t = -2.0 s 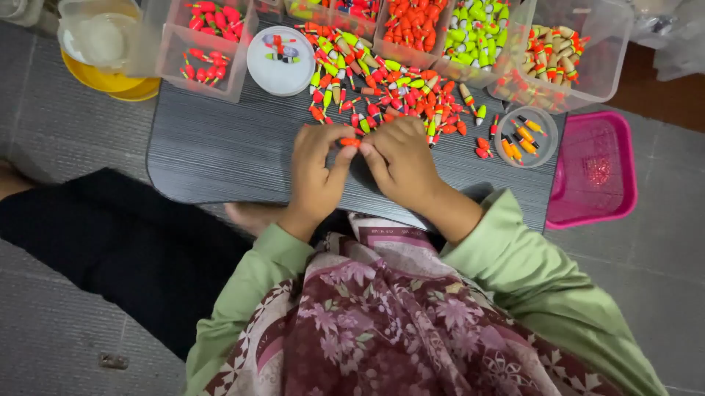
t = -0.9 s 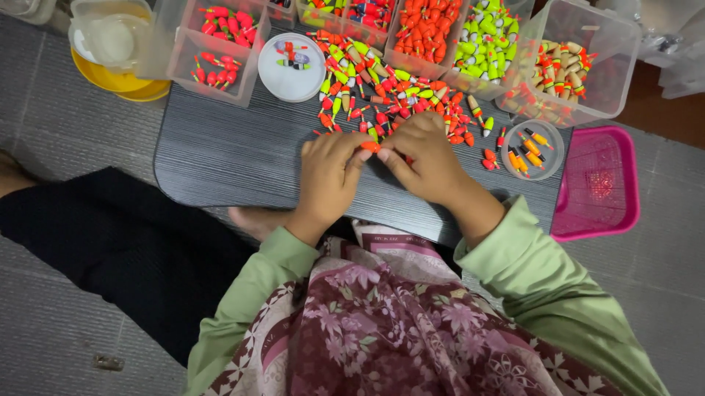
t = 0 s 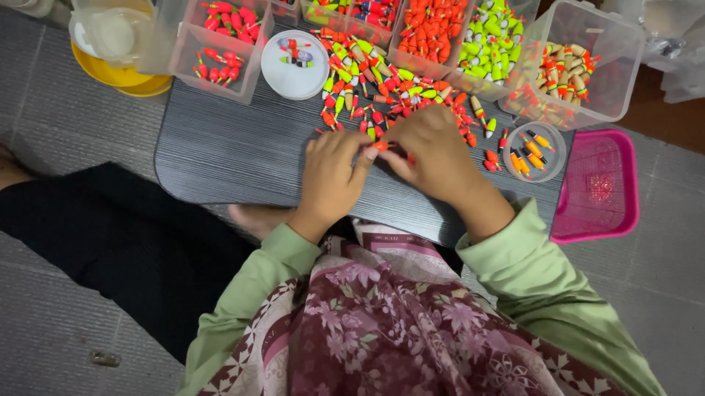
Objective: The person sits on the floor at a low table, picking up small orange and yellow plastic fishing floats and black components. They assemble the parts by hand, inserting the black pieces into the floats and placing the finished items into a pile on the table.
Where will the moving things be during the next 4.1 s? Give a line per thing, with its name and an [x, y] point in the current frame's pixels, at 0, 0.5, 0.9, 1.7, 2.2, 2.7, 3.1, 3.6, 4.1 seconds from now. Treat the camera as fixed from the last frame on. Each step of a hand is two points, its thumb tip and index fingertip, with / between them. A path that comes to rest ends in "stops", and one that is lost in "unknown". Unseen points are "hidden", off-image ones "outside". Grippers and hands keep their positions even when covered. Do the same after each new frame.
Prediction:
orange fishing float: [380, 146] [373, 145] [372, 145] [371, 147] [371, 148] [373, 147] [374, 149] [429, 78] hidden
left hand: [376, 152]/[372, 140] [369, 152]/[373, 143] [374, 151]/[375, 139] [379, 154]/[378, 139] [377, 152]/[375, 139] [371, 147]/[373, 145] [367, 147]/[373, 151] [375, 145]/[371, 122] [377, 149]/[374, 125]
right hand: [379, 151]/[383, 137] [384, 149]/[383, 144] [384, 150]/[382, 147] [384, 150]/[381, 151] [382, 150]/[379, 148] [382, 151]/[379, 147] [382, 152]/[380, 147] [440, 93]/[435, 94] [427, 141]/[428, 131]

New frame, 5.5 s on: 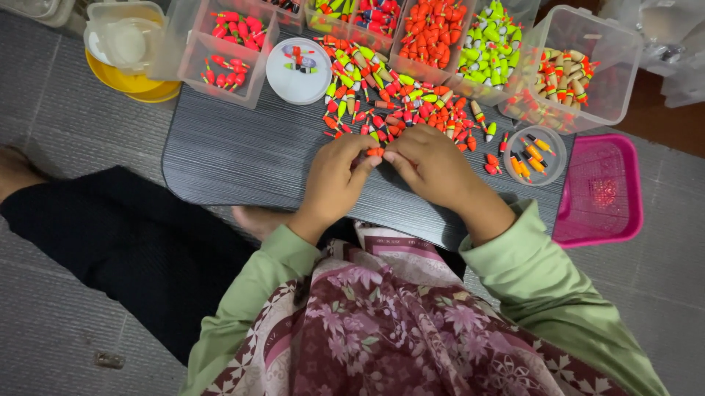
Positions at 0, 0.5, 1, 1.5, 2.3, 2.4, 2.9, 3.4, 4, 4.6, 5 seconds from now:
orange fishing float: hidden hidden hidden hidden hidden hidden hidden hidden [397, 158] [377, 156] [378, 153]
left hand: [380, 155]/[379, 146] [369, 149]/[376, 141] [373, 149]/[376, 150] [377, 152]/[380, 147] [378, 151]/[379, 150] [373, 149]/[377, 149] [378, 154]/[378, 150] [378, 152]/[374, 129] [382, 158]/[384, 144] [379, 156]/[378, 157] [377, 152]/[379, 149]
right hand: [388, 155]/[385, 154] [386, 156]/[382, 154] [386, 154]/[383, 152] [388, 152]/[384, 153] [388, 150]/[389, 156] [387, 151]/[389, 157] [387, 150]/[387, 155] [451, 83]/[448, 66] [401, 169]/[409, 158] [388, 157]/[388, 152] [391, 157]/[389, 154]

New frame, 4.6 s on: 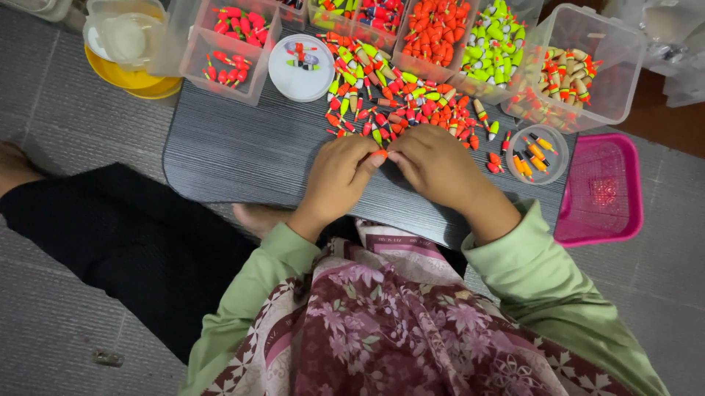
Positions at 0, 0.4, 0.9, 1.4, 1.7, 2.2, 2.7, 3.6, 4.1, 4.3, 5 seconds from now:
orange fishing float: [380, 154] [381, 151] [379, 152] [380, 152] [380, 151] [378, 151] [380, 149] [384, 132] hidden hidden hidden
tan wooden fishing float: hidden hidden hidden hidden hidden hidden hidden hidden [358, 141] [358, 141] [340, 148]
left hand: [383, 154]/[382, 155] [381, 150]/[382, 147] [383, 152]/[385, 147] [382, 153]/[386, 143] [380, 152]/[385, 147] [381, 152]/[386, 146] [379, 152]/[384, 139] [369, 134]/[371, 127] [309, 128]/[329, 127] [311, 127]/[331, 123] [328, 151]/[334, 137]
right hand: [392, 156]/[391, 150] [394, 155]/[393, 152] [393, 154]/[390, 153] [393, 153]/[389, 153] [392, 154]/[388, 151] [389, 157]/[386, 155] [390, 154]/[387, 151] [398, 136]/[395, 133] [428, 106]/[423, 107] [430, 111]/[427, 111] [440, 75]/[434, 77]

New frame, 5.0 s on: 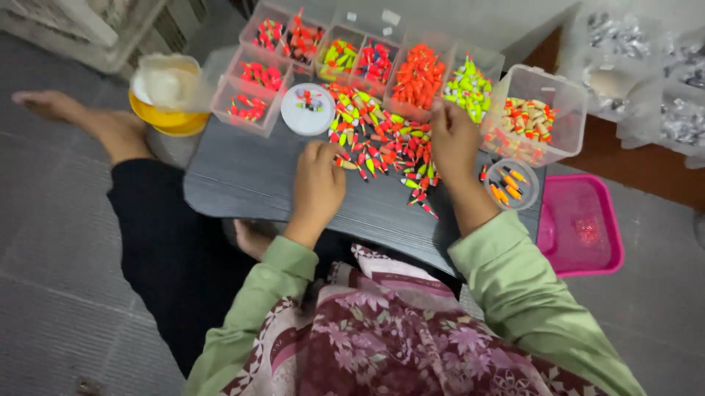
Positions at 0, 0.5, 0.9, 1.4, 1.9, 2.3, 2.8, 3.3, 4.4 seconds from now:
tan wooden fishing float: [347, 165] [365, 149] [393, 128] stops
left hand: [336, 166]/[341, 155] [354, 152]/[355, 140] [340, 144]/[337, 121] [365, 143]/[360, 132] [378, 162]/[377, 139] [376, 162]/[373, 152] [375, 158]/[376, 154] [373, 155]/[372, 153] [380, 158]/[375, 149]
right hand: [437, 106]/[433, 109] [365, 159]/[366, 139] [393, 135]/[396, 118] [378, 152]/[380, 135] [378, 156]/[383, 153] [378, 160]/[380, 162] [377, 159]/[382, 161] [382, 158]/[380, 162] [384, 151]/[387, 163]

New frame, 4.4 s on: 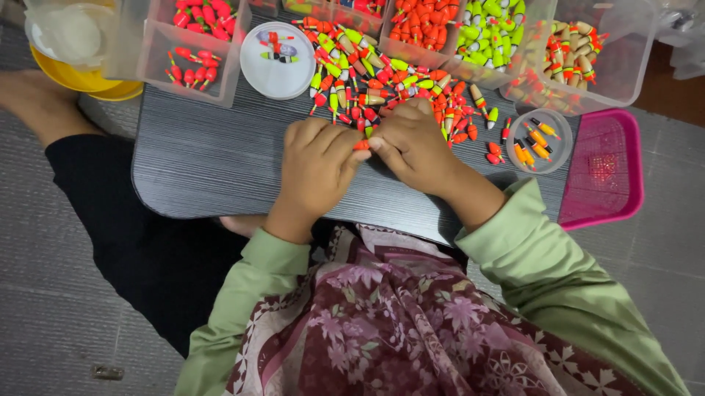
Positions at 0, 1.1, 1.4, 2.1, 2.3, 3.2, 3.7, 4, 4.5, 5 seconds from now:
orange fishing float: hidden hidden [473, 131] [378, 147] [376, 144] [376, 143] [374, 141] stops
left hand: [370, 152]/[360, 137] [355, 135]/[354, 125] [357, 132]/[355, 126] [367, 152]/[363, 146] [365, 149]/[364, 144] [364, 144]/[363, 144] [362, 141]/[365, 140] [366, 137]/[362, 140] stops
right hand: [372, 140]/[375, 151] [501, 126]/[492, 130] [478, 144]/[475, 126] [377, 153]/[372, 139] [374, 148]/[372, 137] [376, 146]/[374, 140] [373, 143]/[376, 134] [371, 144]/[375, 130] [371, 144]/[385, 146] [370, 142]/[376, 130]

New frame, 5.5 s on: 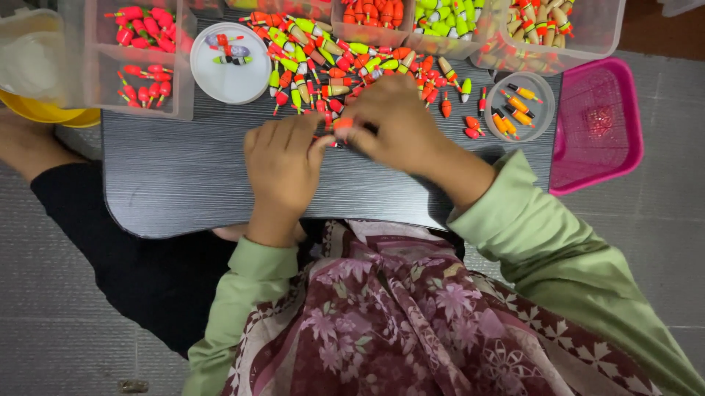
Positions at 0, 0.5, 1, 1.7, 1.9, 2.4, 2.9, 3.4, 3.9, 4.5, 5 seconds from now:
orange fishing float: [446, 108] [446, 108] [446, 108] [446, 107] [426, 98] [342, 138] stops
left hand: [336, 137]/[318, 116] [323, 134]/[316, 119] [324, 134]/[318, 119] [325, 133]/[321, 121] [340, 154]/[330, 132] [327, 147]/[329, 135] [326, 143]/[326, 135] [327, 147]/[326, 137] [328, 146]/[328, 139] [325, 143]/[325, 136] [323, 144]/[325, 138]
right hand: [336, 134]/[342, 124] [449, 84]/[451, 80] [501, 74]/[528, 36] [444, 113]/[467, 105] [423, 107]/[441, 92] [338, 145]/[337, 131] stops

